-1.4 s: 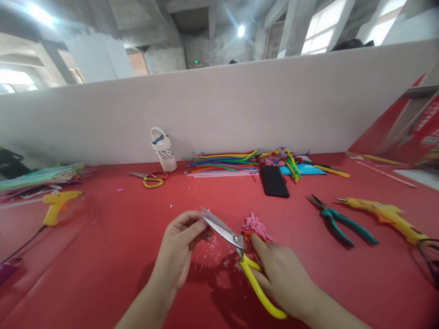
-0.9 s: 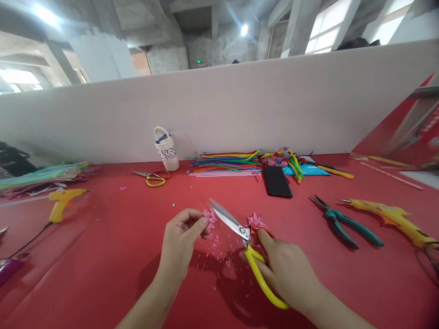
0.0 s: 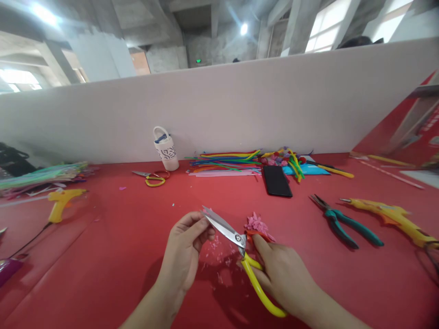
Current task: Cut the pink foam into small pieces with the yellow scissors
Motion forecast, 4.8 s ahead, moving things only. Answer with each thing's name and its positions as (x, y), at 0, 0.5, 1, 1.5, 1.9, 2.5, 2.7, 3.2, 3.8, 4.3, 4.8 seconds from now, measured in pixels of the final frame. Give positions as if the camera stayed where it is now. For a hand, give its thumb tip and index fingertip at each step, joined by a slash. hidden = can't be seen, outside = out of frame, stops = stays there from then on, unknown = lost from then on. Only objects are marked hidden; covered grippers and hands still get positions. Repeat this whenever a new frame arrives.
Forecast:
large yellow-handled scissors: (244, 253) (244, 253) (244, 256) (248, 253) (268, 237) (262, 245) (263, 244) (257, 250) (265, 246) stops
small pink foam piece: (207, 212) (206, 212) (206, 213) (209, 216) (246, 253) (249, 257) (248, 261) (247, 258) (252, 262) (250, 260) (248, 259)
left hand: (207, 221)/(207, 221) (207, 221)/(207, 223) (207, 220)/(206, 221) (209, 220)/(208, 222) (249, 259)/(248, 260) (248, 257)/(250, 267) (236, 246)/(232, 266) (250, 258)/(252, 272) (251, 263)/(251, 270) (250, 264)/(246, 264) (249, 261)/(245, 261)
right hand: (244, 258)/(252, 253) (243, 260)/(255, 257) (242, 261)/(254, 260) (245, 257)/(259, 262) (251, 245)/(250, 247) (253, 261)/(258, 262) (254, 261)/(259, 262) (251, 264)/(257, 264) (252, 256)/(255, 258) (254, 261)/(257, 260) (258, 261)/(261, 258)

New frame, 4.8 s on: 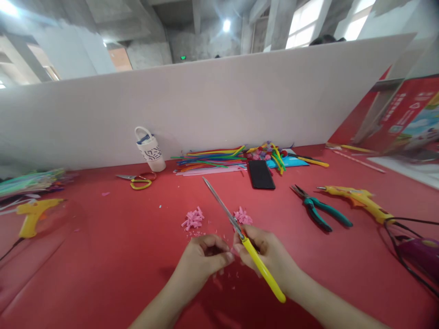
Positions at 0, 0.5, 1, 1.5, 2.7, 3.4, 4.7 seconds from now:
large yellow-handled scissors: (244, 239) (244, 239) (232, 250) (230, 252) (233, 249) (229, 252) (248, 235)
small pink foam piece: (231, 253) (218, 235) (188, 215) (186, 213) (191, 215) (186, 213) (226, 247)
left hand: (232, 255)/(229, 255) (219, 239)/(216, 240) (189, 220)/(189, 221) (186, 221)/(188, 224) (189, 220)/(189, 221) (187, 220)/(188, 220) (224, 247)/(223, 248)
right hand: (241, 254)/(243, 250) (234, 249)/(246, 249) (228, 257)/(239, 251) (229, 257)/(237, 251) (231, 254)/(240, 250) (226, 258)/(237, 251) (234, 243)/(236, 246)

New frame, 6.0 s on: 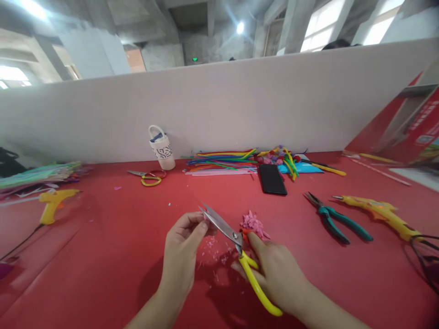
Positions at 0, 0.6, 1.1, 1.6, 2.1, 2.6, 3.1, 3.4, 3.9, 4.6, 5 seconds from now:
large yellow-handled scissors: (242, 253) (239, 255) (238, 255) (238, 255) (240, 254) (255, 244) (256, 241) (272, 208) (275, 205) (264, 215) (263, 216)
small pink foam piece: (205, 217) (201, 213) (199, 212) (199, 212) (199, 212) (218, 225) (244, 256) hidden hidden hidden hidden
left hand: (206, 222)/(208, 221) (199, 219)/(202, 218) (199, 219)/(200, 219) (198, 219)/(200, 220) (198, 219)/(199, 219) (217, 227)/(217, 230) (240, 261)/(243, 262) (226, 237)/(227, 253) (199, 222)/(202, 219) (198, 221)/(201, 223) (199, 222)/(203, 224)
right hand: (234, 263)/(250, 255) (238, 259)/(248, 254) (241, 259)/(248, 255) (241, 259)/(250, 257) (242, 258)/(249, 256) (243, 247)/(250, 256) (248, 252)/(249, 255) (264, 222)/(267, 225) (264, 216)/(272, 225) (258, 222)/(260, 227) (256, 223)/(260, 228)

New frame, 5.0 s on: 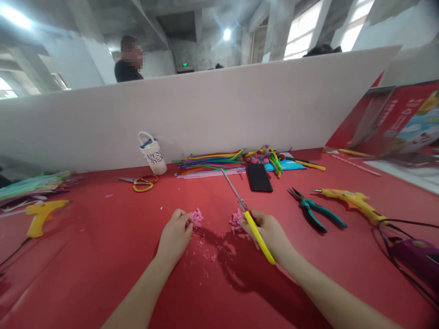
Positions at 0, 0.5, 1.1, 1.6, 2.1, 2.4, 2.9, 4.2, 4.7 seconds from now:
large yellow-handled scissors: (246, 213) (241, 221) (240, 230) (243, 224) (236, 234) (239, 229) (239, 233) (236, 241) (235, 235)
small pink foam piece: (191, 221) (207, 226) (226, 246) (229, 242) (220, 241) (218, 236) (227, 251) (228, 252) (209, 226)
left hand: (190, 224)/(193, 225) (205, 231)/(205, 232) (221, 234)/(223, 252) (220, 238)/(217, 256) (217, 241)/(216, 245) (218, 237)/(216, 244) (224, 253)/(225, 257) (225, 255)/(229, 257) (210, 230)/(207, 231)
right hand: (241, 220)/(244, 224) (235, 233)/(241, 236) (231, 244)/(233, 249) (231, 236)/(237, 244) (232, 249)/(233, 249) (230, 245)/(232, 247) (231, 250)/(233, 251) (232, 254)/(239, 252) (231, 246)/(238, 247)

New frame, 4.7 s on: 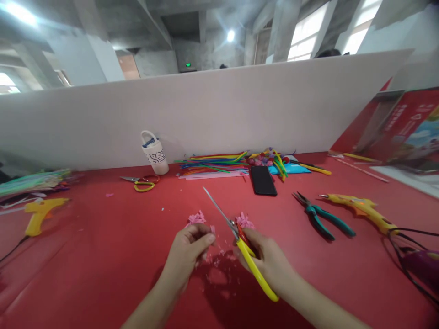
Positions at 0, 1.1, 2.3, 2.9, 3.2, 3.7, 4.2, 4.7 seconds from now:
large yellow-handled scissors: (239, 240) (233, 256) (234, 256) (233, 256) (235, 255) (252, 240) (245, 247) (232, 254)
small pink foam piece: (213, 230) (192, 216) (193, 215) (192, 215) (192, 216) (227, 245) (232, 258) (196, 220)
left hand: (214, 235)/(211, 236) (193, 222)/(196, 221) (194, 223)/(196, 220) (194, 223)/(196, 219) (193, 222)/(196, 220) (228, 252)/(230, 255) (236, 264)/(235, 262) (200, 223)/(202, 226)
right hand: (236, 252)/(243, 253) (230, 259)/(240, 256) (232, 261)/(241, 259) (234, 259)/(242, 259) (234, 258)/(245, 262) (236, 248)/(239, 251) (237, 258)/(245, 259) (229, 263)/(240, 257)

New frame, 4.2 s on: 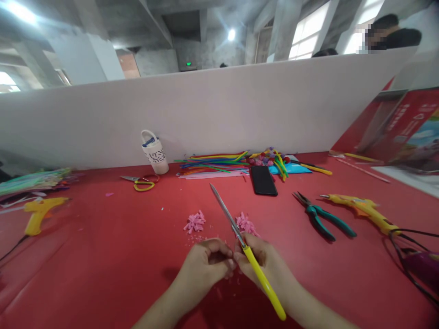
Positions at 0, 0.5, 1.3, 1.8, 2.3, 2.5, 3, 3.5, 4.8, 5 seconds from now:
large yellow-handled scissors: (246, 248) (233, 254) (232, 253) (232, 253) (238, 248) (247, 239) (247, 242) (235, 254) stops
small pink foam piece: (233, 258) (196, 220) (192, 214) (192, 215) (197, 218) (221, 241) (236, 256) (197, 217) (193, 216) (193, 216)
left hand: (236, 264)/(236, 262) (201, 223)/(202, 226) (195, 222)/(196, 223) (195, 222)/(195, 223) (200, 225)/(199, 226) (222, 246)/(223, 246) (240, 264)/(238, 262) (201, 224)/(201, 227) (197, 225)/(197, 225) (198, 224)/(197, 225)
right hand: (237, 258)/(246, 260) (229, 263)/(240, 257) (232, 256)/(239, 252) (234, 258)/(242, 256) (232, 252)/(244, 256) (235, 245)/(239, 250) (235, 258)/(244, 257) (228, 264)/(242, 257) (233, 257)/(244, 258) (232, 257)/(244, 258)

